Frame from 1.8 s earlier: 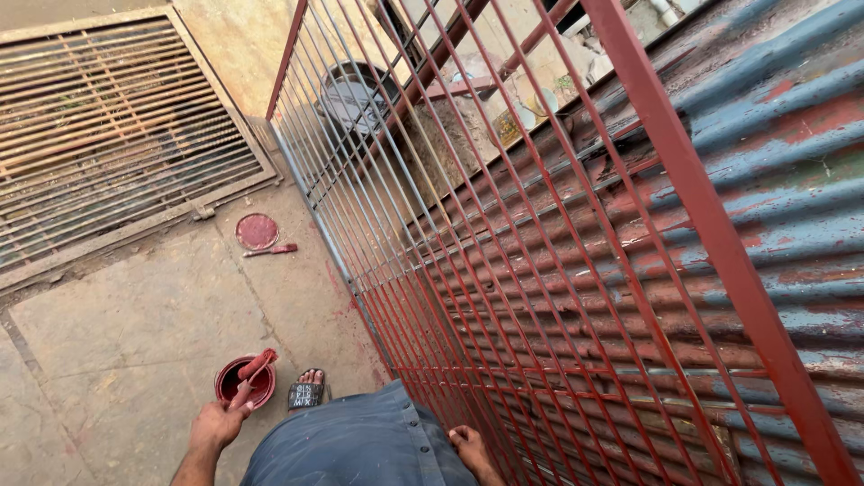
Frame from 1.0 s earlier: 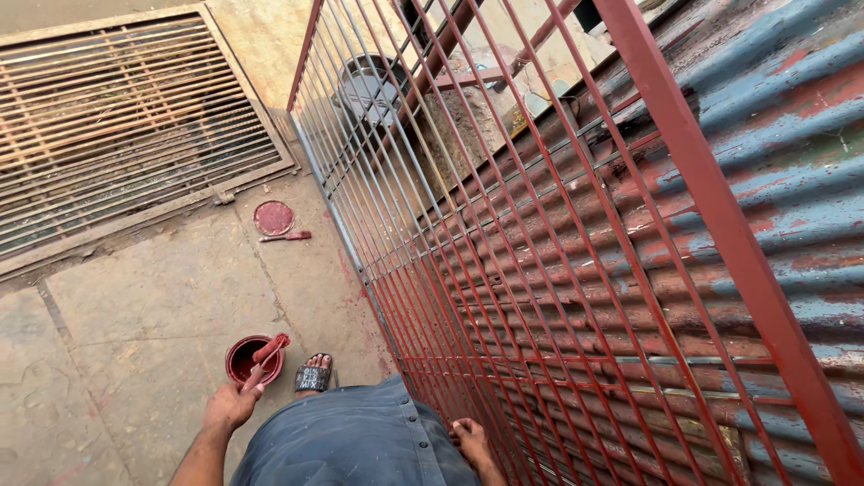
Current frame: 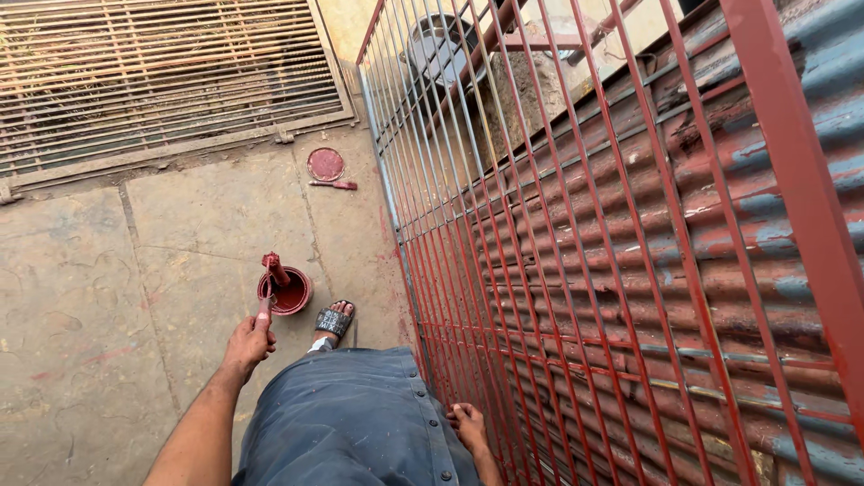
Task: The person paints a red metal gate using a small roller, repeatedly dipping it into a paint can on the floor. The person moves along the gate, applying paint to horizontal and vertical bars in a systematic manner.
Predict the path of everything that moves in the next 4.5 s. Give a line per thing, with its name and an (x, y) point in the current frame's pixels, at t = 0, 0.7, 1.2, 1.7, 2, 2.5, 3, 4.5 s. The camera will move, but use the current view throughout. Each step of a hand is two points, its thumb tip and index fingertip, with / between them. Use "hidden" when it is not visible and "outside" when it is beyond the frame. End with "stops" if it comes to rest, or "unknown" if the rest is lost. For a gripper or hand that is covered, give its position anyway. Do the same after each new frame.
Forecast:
small red paint roller: (271, 279) (274, 308) (284, 317) (273, 314) (284, 294) (272, 281) (273, 288) (277, 286)
left hand: (264, 315)/(269, 327) (271, 337)/(280, 342) (281, 355)/(291, 361) (272, 354)/(281, 353) (280, 350)/(284, 340) (268, 319)/(270, 314) (273, 315)/(271, 322) (274, 304)/(266, 302)
right hand: (450, 393)/(446, 396) (465, 410)/(461, 411) (473, 410)/(470, 413) (464, 416)/(462, 418) (460, 410)/(458, 413) (445, 409)/(441, 410) (424, 395)/(427, 396) (400, 378)/(411, 368)

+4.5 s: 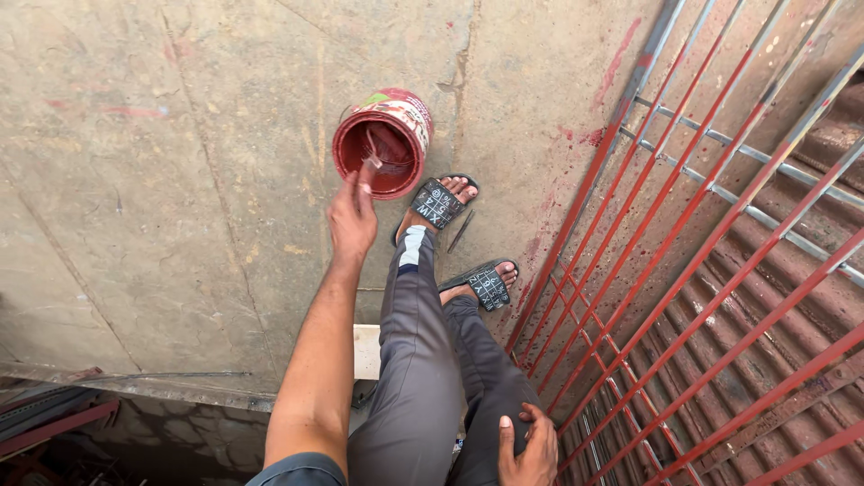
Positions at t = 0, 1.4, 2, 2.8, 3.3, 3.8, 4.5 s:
small red paint roller: (378, 151) (361, 174) (335, 177) (322, 260) outside outside outside
left hand: (364, 187)/(353, 172) (366, 225)/(351, 210) (335, 229)/(320, 211) (293, 347)/(314, 317) outside outside outside
right hand: (504, 419)/(527, 406) (486, 439)/(506, 425) (495, 449)/(511, 433) (525, 468)/(529, 453) outside outside outside

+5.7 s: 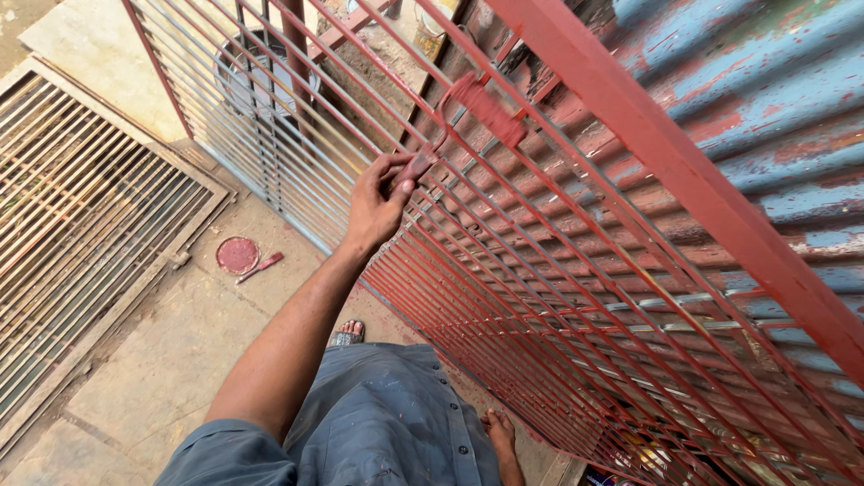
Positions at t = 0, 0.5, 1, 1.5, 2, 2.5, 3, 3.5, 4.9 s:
small red paint roller: (464, 117) (474, 108) (462, 122) (437, 94) (449, 91) (442, 82) (545, 173) (489, 123) (429, 113)
left hand: (414, 183)/(414, 155) (410, 180)/(409, 153) (410, 188)/(407, 162) (388, 172)/(383, 143) (410, 162)/(400, 136) (412, 164)/(403, 138) (466, 215)/(469, 189) (421, 176)/(431, 151) (421, 186)/(412, 164)
right hand: (487, 396)/(483, 400) (488, 399)/(483, 403) (490, 395)/(486, 398) (484, 404)/(479, 408) (481, 407)/(477, 413) (479, 414)/(476, 423) (483, 413)/(479, 417) (480, 426)/(475, 429) (510, 436)/(505, 438)

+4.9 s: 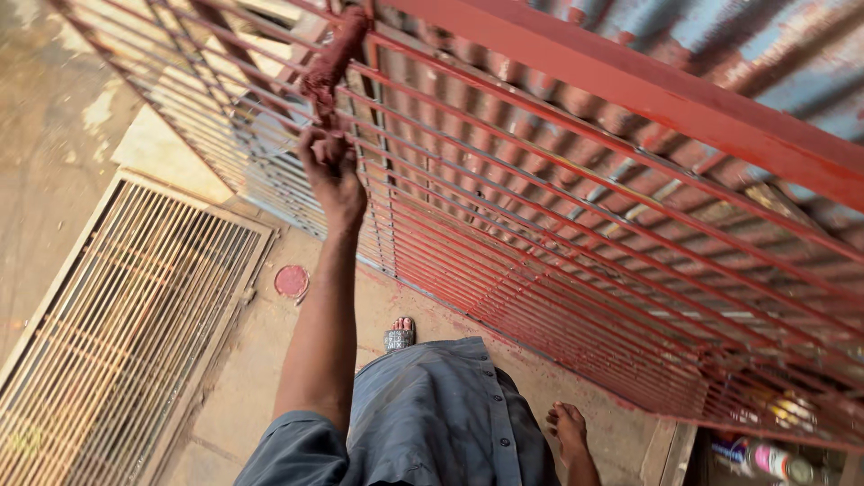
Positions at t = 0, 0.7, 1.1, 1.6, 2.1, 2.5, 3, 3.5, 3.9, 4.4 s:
small red paint roller: (324, 81) (370, 100) (437, 133) (588, 209) (387, 109) (373, 141) (427, 162) (560, 235) (398, 140) (493, 178)
left hand: (349, 153)/(324, 132) (360, 170)/(351, 145) (402, 185)/(394, 162) (512, 227)/(517, 206) (385, 172)/(367, 146) (370, 194)/(353, 172) (409, 204)/(401, 182) (489, 238)/(495, 223) (381, 186)/(372, 165) (445, 202)/(448, 203)
right hand: (555, 394)/(551, 398) (544, 401)/(542, 408) (525, 408)/(520, 413) (532, 425)/(527, 428) (543, 424)/(538, 430) (551, 401)/(546, 408) (543, 408)/(539, 411) (536, 403)/(532, 406) (537, 414)/(531, 417) (540, 396)/(536, 400)

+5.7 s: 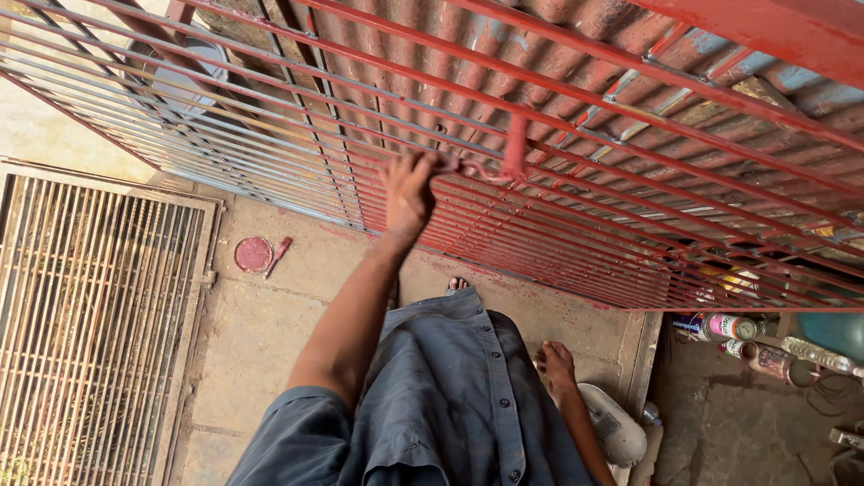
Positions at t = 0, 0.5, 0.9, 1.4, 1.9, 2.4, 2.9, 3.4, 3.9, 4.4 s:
small red paint roller: (506, 165) (329, 106) (392, 117) (538, 155) (524, 190) (517, 186) (403, 151) (373, 129) (520, 174) (382, 136)
left hand: (425, 173)/(437, 156) (278, 132)/(271, 119) (342, 144)/(339, 135) (444, 173)/(464, 150) (443, 186)/(450, 167) (430, 193)/(452, 172) (317, 157)/(333, 143) (285, 129)/(307, 127) (446, 176)/(471, 160) (297, 130)/(311, 125)

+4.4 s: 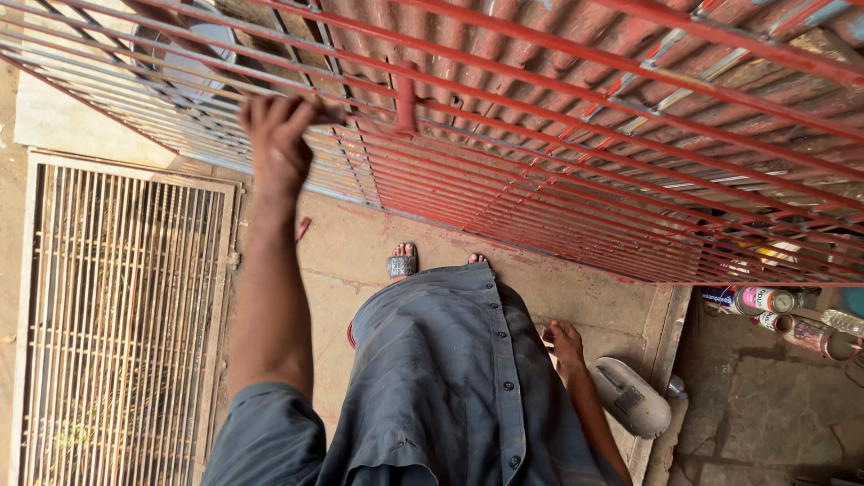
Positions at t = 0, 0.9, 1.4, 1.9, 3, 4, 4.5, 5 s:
small red paint roller: (396, 115) (490, 180) (512, 172) (364, 125) (516, 152) (443, 175) (495, 175) (437, 162)
left hand: (307, 112)/(321, 107) (407, 177)/(430, 162) (434, 167)/(455, 154) (276, 122)/(297, 109) (444, 162)/(466, 146) (370, 172)/(389, 157) (437, 173)/(455, 157) (375, 157)/(388, 147)

